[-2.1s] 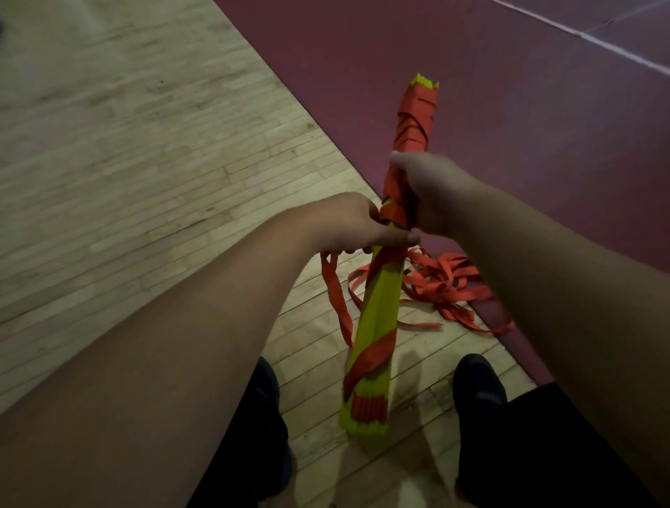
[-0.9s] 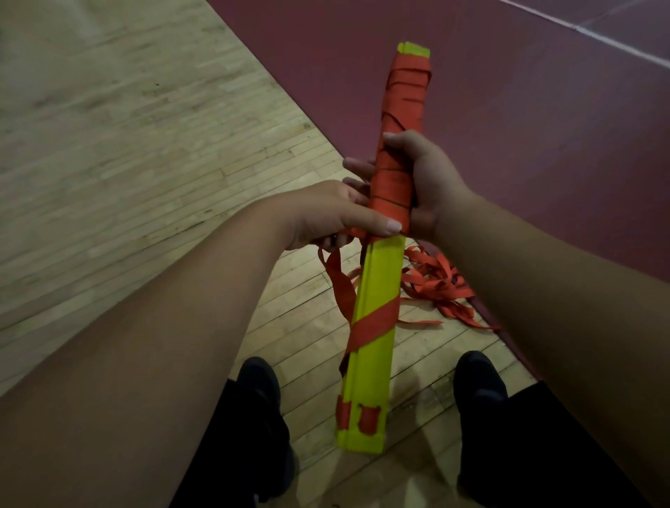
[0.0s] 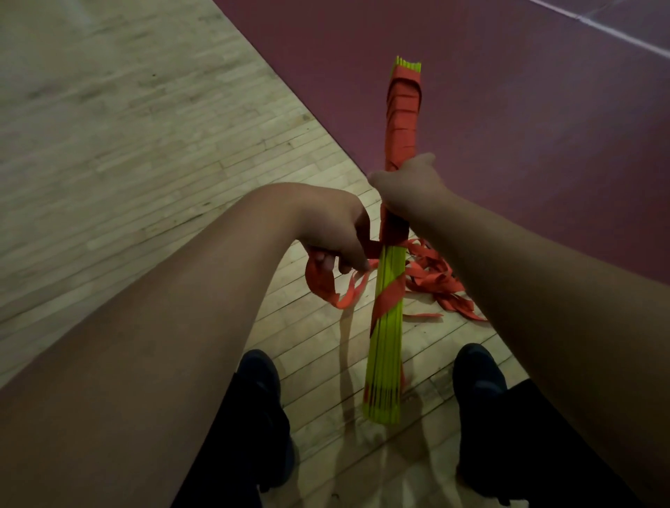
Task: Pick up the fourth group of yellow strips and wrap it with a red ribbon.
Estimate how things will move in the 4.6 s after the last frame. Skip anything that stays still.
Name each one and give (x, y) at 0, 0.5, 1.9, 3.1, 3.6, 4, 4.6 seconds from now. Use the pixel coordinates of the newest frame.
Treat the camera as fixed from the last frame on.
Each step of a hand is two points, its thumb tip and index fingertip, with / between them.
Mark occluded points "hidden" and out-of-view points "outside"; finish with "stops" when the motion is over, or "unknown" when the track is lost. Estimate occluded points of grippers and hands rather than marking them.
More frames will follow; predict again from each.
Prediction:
bundle of yellow strips: (394, 239) (391, 232) (365, 99) (339, 69) (338, 91) (329, 86) (411, 146)
long red ribbon: (322, 285) (341, 289) (322, 235) (329, 245) (319, 243) (337, 230) (341, 261)
left hand: (368, 260)/(359, 255) (365, 246)/(371, 246) (367, 88)/(364, 136) (335, 160)/(346, 151) (349, 85)/(341, 123) (354, 76)/(331, 103) (422, 151)/(410, 166)
right hand: (375, 171)/(408, 164) (361, 167)/(400, 164) (373, 182)/(381, 125) (362, 164)/(355, 92) (367, 179)/(365, 108) (357, 180)/(356, 113) (405, 65)/(389, 95)

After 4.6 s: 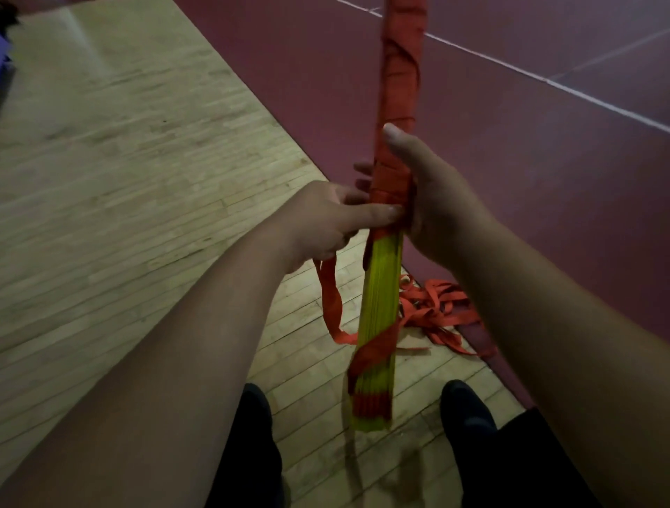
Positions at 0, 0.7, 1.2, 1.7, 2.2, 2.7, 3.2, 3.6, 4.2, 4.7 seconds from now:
bundle of yellow strips: (388, 204) (415, 197) (400, 200) (383, 219) (411, 253) (408, 267) (408, 226) (413, 240) (410, 232) (425, 231)
long red ribbon: (331, 299) (332, 291) (333, 300) (339, 309) (358, 317) (355, 315) (358, 300) (366, 306) (349, 301) (341, 303)
left hand: (396, 209)/(388, 219) (407, 237)/(395, 234) (386, 233)/(380, 242) (408, 259)/(380, 260) (423, 257)/(400, 271) (422, 273)/(395, 280) (407, 228)/(405, 239) (414, 224)/(398, 247) (406, 241)/(391, 254) (360, 266)/(355, 262)
right hand: (381, 146)/(370, 163) (405, 161)/(406, 157) (386, 174)/(410, 162) (354, 201)/(375, 192) (392, 158)/(387, 170) (401, 185)/(412, 192) (383, 183)/(373, 185) (391, 185)/(391, 185) (381, 195)/(391, 197) (402, 171)/(417, 194)

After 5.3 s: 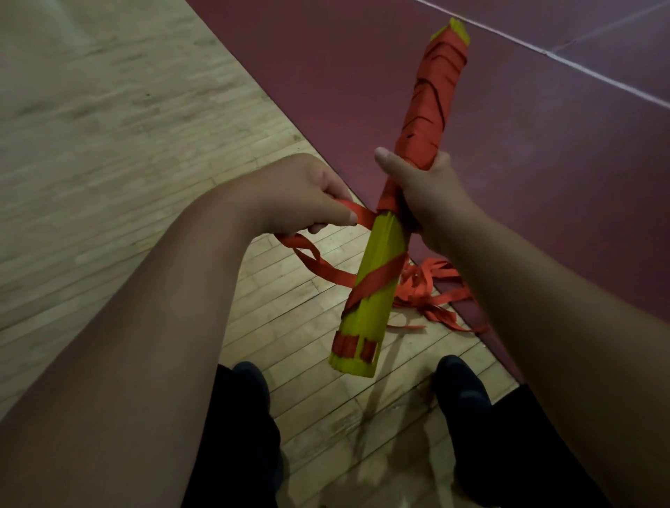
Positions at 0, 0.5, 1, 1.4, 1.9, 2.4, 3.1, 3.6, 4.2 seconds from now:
bundle of yellow strips: (398, 201) (386, 222) (400, 188) (409, 195) (400, 205) (415, 209) (420, 227) (421, 222) (421, 220)
long red ribbon: (319, 267) (325, 269) (336, 268) (343, 270) (345, 282) (360, 271) (360, 266) (346, 279) (346, 272)
left hand: (353, 213)/(351, 218) (392, 232)/(353, 237) (401, 236)/(381, 231) (395, 237)/(388, 232) (394, 262)/(372, 265) (363, 251)/(366, 225) (365, 252)/(389, 214) (366, 256)/(366, 253) (367, 236)/(359, 246)
right hand: (378, 152)/(408, 159) (366, 185)/(382, 190) (394, 141)/(391, 148) (390, 134)/(393, 144) (373, 165)/(400, 166) (395, 178)/(411, 154) (392, 189)/(413, 170) (398, 183)/(418, 167) (399, 180)/(420, 164)

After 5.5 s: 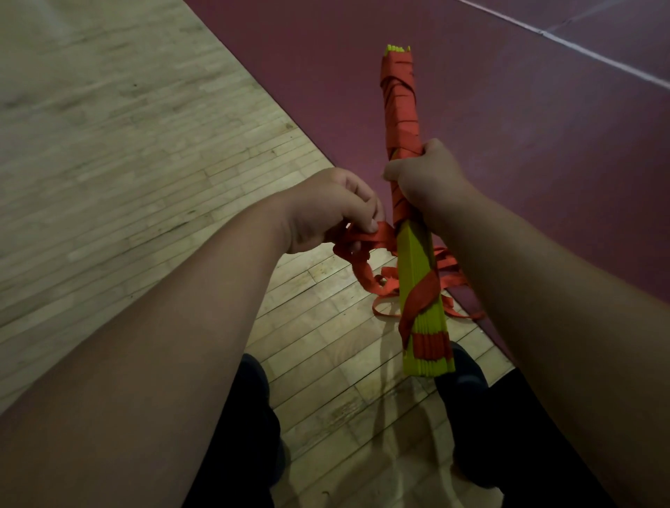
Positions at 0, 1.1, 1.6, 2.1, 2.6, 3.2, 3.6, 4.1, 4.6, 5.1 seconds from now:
bundle of yellow strips: (410, 212) (407, 198) (389, 196) (389, 186) (399, 205) (396, 213) (373, 200) (368, 203) (377, 191) (382, 187)
long red ribbon: (359, 264) (340, 264) (341, 242) (338, 233) (310, 257) (296, 229) (268, 181) (324, 258) (330, 256) (293, 271)
left hand: (366, 235)/(362, 233) (351, 225)/(340, 216) (357, 208)/(344, 203) (353, 177)/(340, 183) (351, 216)/(307, 226) (256, 162)/(253, 175) (173, 35)/(204, 69) (287, 246)/(294, 221) (336, 233)/(341, 219) (339, 210)/(339, 205)
right hand: (386, 171)/(406, 155) (386, 150)/(402, 144) (372, 159)/(383, 159) (370, 146)/(388, 136) (363, 182)/(387, 132) (361, 196)/(380, 131) (340, 172)/(357, 123) (334, 182)/(356, 121) (347, 165)/(372, 114) (351, 166)/(380, 111)

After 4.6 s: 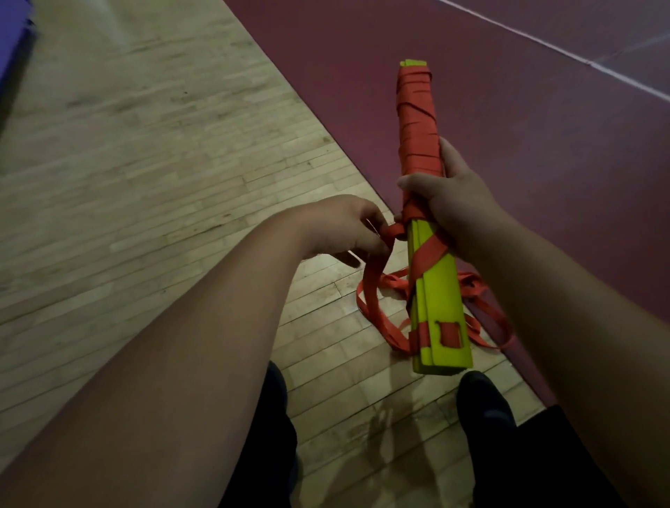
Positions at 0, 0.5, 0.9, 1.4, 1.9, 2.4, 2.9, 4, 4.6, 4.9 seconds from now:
bundle of yellow strips: (426, 215) (431, 211) (426, 213) (429, 201) (434, 189) (435, 190) (435, 189) (436, 193) (440, 205) (439, 202)
long red ribbon: (373, 274) (337, 287) (322, 286) (326, 287) (343, 292) (332, 292) (332, 292) (376, 297) (362, 289) (358, 292)
left hand: (381, 253)/(386, 239) (389, 231)/(388, 226) (381, 244)/(373, 228) (406, 230)/(384, 239) (392, 244)/(391, 227) (390, 255)/(382, 234) (388, 254)/(375, 236) (396, 250)/(392, 245) (420, 229)/(394, 229) (415, 239)/(399, 246)
right hand: (400, 188)/(427, 140) (404, 189)/(436, 138) (397, 192)/(431, 140) (401, 187)/(422, 174) (406, 196)/(446, 164) (405, 196)/(445, 165) (408, 194)/(447, 165) (410, 194)/(446, 167) (415, 191)/(442, 166) (420, 182)/(442, 165)

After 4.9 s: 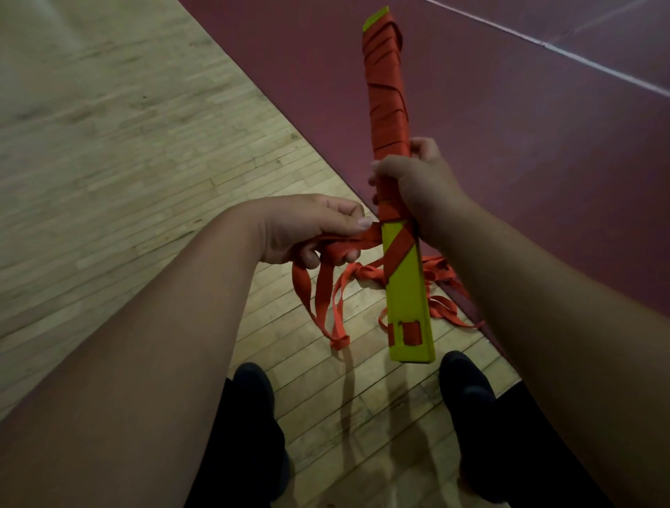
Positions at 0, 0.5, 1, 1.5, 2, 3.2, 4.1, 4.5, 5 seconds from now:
bundle of yellow strips: (395, 189) (396, 191) (390, 182) (392, 182) (391, 182) (388, 186) (402, 189) (402, 178) (400, 171)
long red ribbon: (319, 285) (306, 287) (315, 290) (318, 290) (324, 298) (323, 303) (330, 295) (314, 299) (334, 289)
left hand: (371, 227)/(355, 235) (364, 219)/(354, 231) (362, 229)/(368, 233) (352, 221)/(353, 226) (396, 244)/(356, 241) (395, 254)/(356, 267) (390, 245)/(381, 259) (381, 255)/(361, 265) (391, 241)/(382, 248)
right hand: (374, 170)/(395, 152) (386, 147)/(396, 149) (378, 153)/(398, 148) (381, 147)/(391, 152) (358, 168)/(388, 157) (365, 159)/(383, 160) (383, 135)/(386, 144) (381, 153)/(400, 148) (405, 112)/(392, 121)

